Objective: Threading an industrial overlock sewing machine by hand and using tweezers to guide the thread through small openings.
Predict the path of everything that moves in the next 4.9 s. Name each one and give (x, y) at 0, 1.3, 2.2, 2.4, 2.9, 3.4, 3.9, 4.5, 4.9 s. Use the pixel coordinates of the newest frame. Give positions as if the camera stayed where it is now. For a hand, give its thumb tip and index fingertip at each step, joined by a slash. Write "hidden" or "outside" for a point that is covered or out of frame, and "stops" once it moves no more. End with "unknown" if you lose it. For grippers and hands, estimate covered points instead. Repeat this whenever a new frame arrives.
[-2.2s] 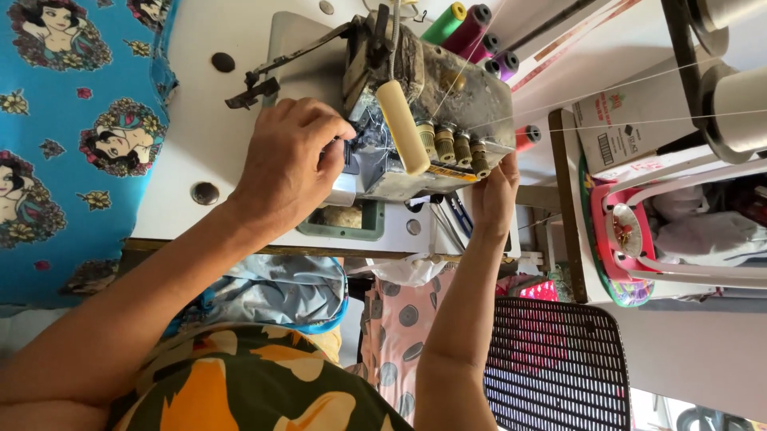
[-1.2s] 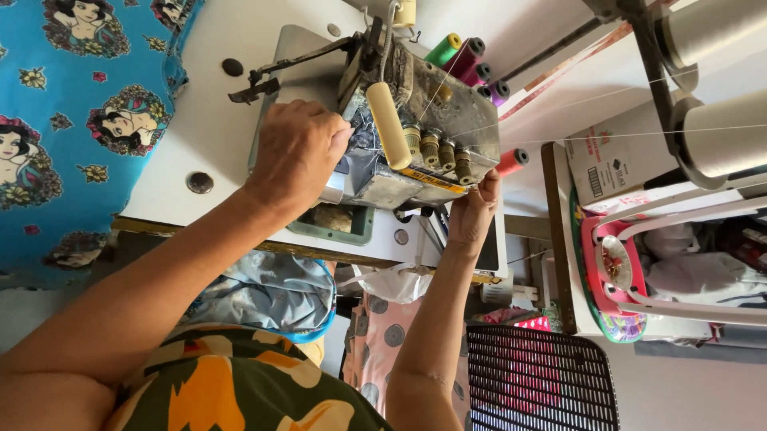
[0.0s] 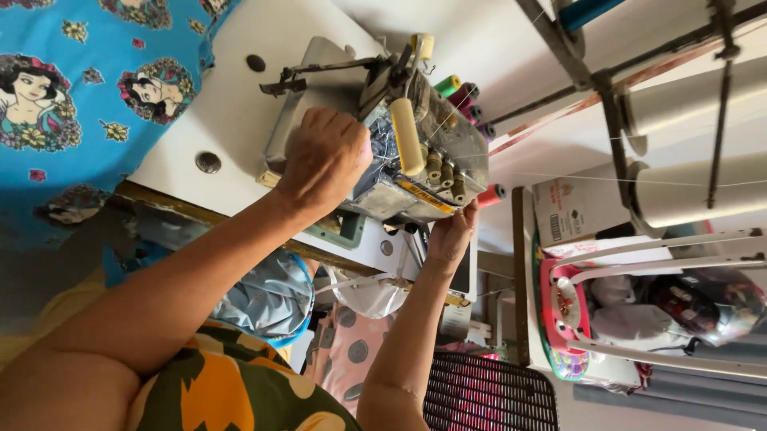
white sewing thread: (379, 158) (386, 150) (355, 169) (352, 177) (352, 191) (338, 170) (352, 120) (347, 100) (348, 104)
left hand: (359, 133)/(353, 150) (364, 153)/(368, 149) (308, 184)/(329, 198) (308, 202)/(329, 219) (282, 291)/(302, 301) (328, 166)/(347, 161) (323, 120)/(332, 117) (327, 122)/(341, 105) (321, 114)/(337, 100)
right hand: (457, 204)/(471, 192) (459, 209)/(475, 196) (479, 208)/(488, 206) (455, 225)/(452, 228) (356, 181)/(357, 163) (330, 217)/(321, 203) (371, 145)/(378, 136) (382, 96)/(367, 123) (392, 120)/(389, 110)

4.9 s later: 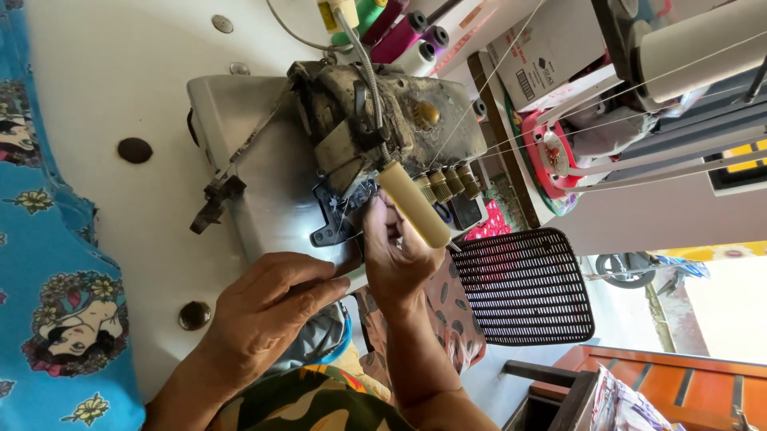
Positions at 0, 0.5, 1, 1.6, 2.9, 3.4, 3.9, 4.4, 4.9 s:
white sewing thread: (340, 237) (338, 235) (325, 228) (320, 207) (345, 207) (353, 214) (365, 222) (365, 231) (367, 231)
left hand: (332, 293)/(344, 276) (328, 302)/(339, 282) (319, 302)/(327, 279) (310, 297)/(324, 259) (326, 326)/(346, 263) (343, 297)/(356, 266) (355, 283)/(369, 270) (368, 299)/(367, 277) (367, 298)/(370, 278)
right hand: (386, 198)/(384, 199) (382, 195)/(378, 200) (496, 176)/(487, 173) (490, 134)/(489, 129) (472, 163)/(477, 153) (466, 174)/(471, 160) (463, 168)/(460, 152) (462, 151)/(464, 131) (463, 159)/(461, 142)

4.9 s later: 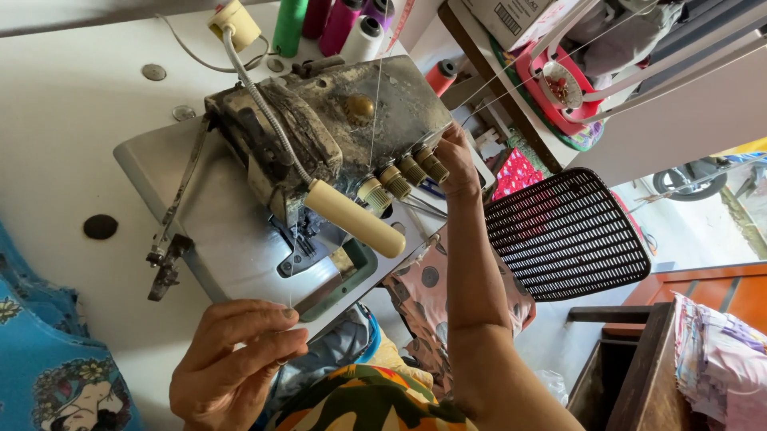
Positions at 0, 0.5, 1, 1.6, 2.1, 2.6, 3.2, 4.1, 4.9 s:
metal tweezers: (427, 207) (427, 207) (427, 207) (427, 207) (446, 214) (345, 285) (331, 290) (329, 283) (323, 286)
white sewing thread: (291, 273) (295, 279) (299, 285) (308, 305) (284, 330) (288, 307) (295, 295) stops
left hand: (308, 343)/(300, 325) (310, 340)/(300, 326) (316, 354)/(308, 341) (324, 364)/(315, 359) (291, 397)/(295, 387) (303, 383)/(301, 367) (314, 376)/(308, 359) (322, 373)/(313, 357) (312, 376)/(311, 361)
right hand: (426, 140)/(419, 122) (424, 145)/(420, 118) (446, 146)/(447, 121) (459, 209)/(459, 206) (468, 239)/(461, 243) (359, 339)/(341, 320) (332, 320)/(315, 314) (333, 309)/(316, 304) (329, 312)/(312, 303)

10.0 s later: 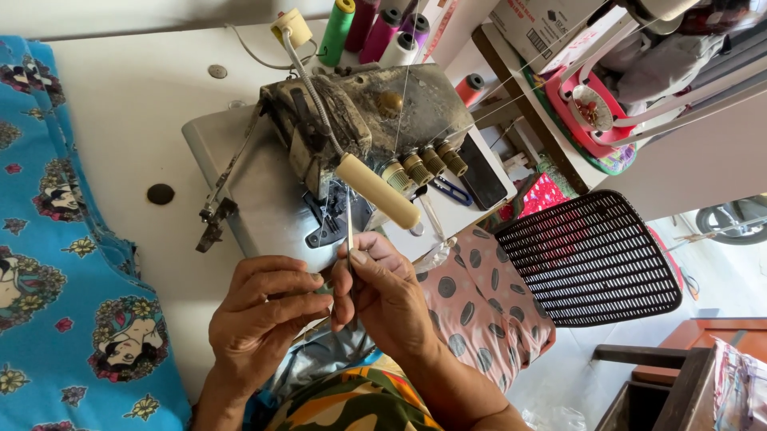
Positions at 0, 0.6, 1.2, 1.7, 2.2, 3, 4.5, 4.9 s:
metal tweezers: (350, 247) (353, 249) (351, 249) (351, 249) (350, 248) (348, 252) (377, 244) (376, 241)
white sewing thread: (321, 237) (323, 237) (324, 237) (324, 237) (322, 236) (322, 236) (344, 228) (345, 227)
left hand: (333, 309)/(327, 291) (332, 310)/(326, 294) (335, 308)/(328, 291) (335, 312)/(326, 293) (334, 313)/(326, 291) (334, 309)/(327, 291) (342, 287)/(347, 266) (343, 284)/(348, 264)
right hand: (354, 252)/(339, 252) (359, 256)/(345, 254) (358, 258)/(343, 256) (358, 253)/(341, 254) (356, 254)/(341, 253) (355, 257)/(343, 259) (383, 249)/(365, 251) (383, 246)/(365, 248)

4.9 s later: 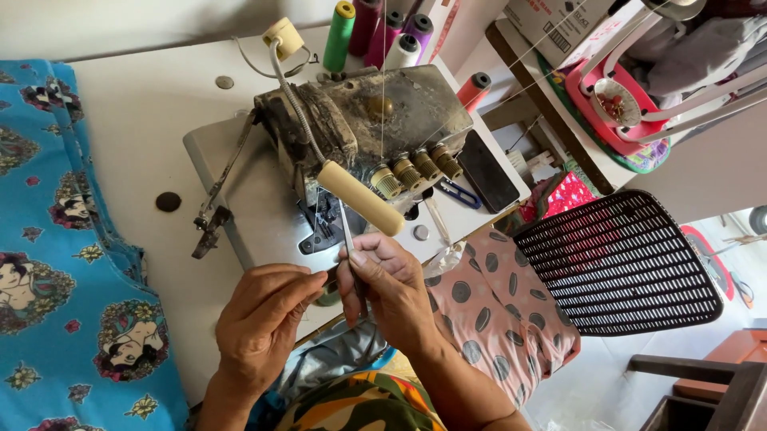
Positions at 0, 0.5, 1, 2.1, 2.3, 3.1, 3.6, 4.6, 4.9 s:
white sewing thread: (320, 235) (314, 223) (313, 217) (321, 218) (321, 217) (318, 221) (307, 203) (316, 202) (320, 205)
left hand: (319, 293)/(321, 272) (314, 294)/(322, 274) (313, 296)/(316, 280) (316, 293)/(319, 277) (313, 293)/(319, 276) (309, 294)/(316, 276) (304, 222)/(299, 202) (308, 225)/(309, 206) (307, 227)/(314, 212)
right hand: (355, 254)/(339, 256) (354, 243)/(333, 249) (361, 250)/(342, 257) (359, 261)/(342, 263) (358, 257)/(341, 260) (355, 254)/(340, 255) (351, 257)/(339, 255) (355, 270)/(343, 270) (358, 271)/(343, 270)

